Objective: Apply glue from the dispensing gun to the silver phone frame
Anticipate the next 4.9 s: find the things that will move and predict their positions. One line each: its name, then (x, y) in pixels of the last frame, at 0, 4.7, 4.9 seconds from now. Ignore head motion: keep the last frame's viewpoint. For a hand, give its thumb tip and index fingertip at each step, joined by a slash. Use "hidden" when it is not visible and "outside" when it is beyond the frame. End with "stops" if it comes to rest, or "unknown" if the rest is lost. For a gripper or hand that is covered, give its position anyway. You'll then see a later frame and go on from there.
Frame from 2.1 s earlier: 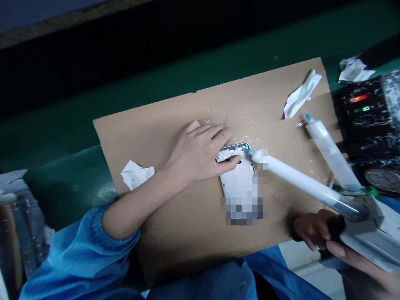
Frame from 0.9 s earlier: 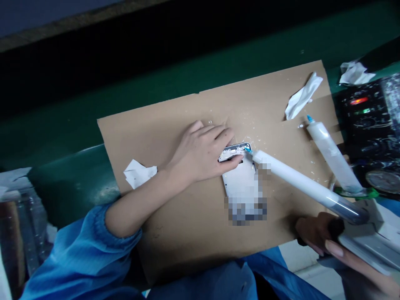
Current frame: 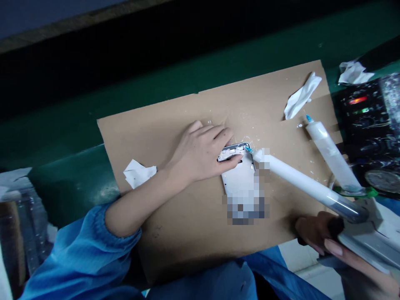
right hand: (324, 238)/(323, 244) (322, 238)/(330, 245) (323, 240)/(331, 248)

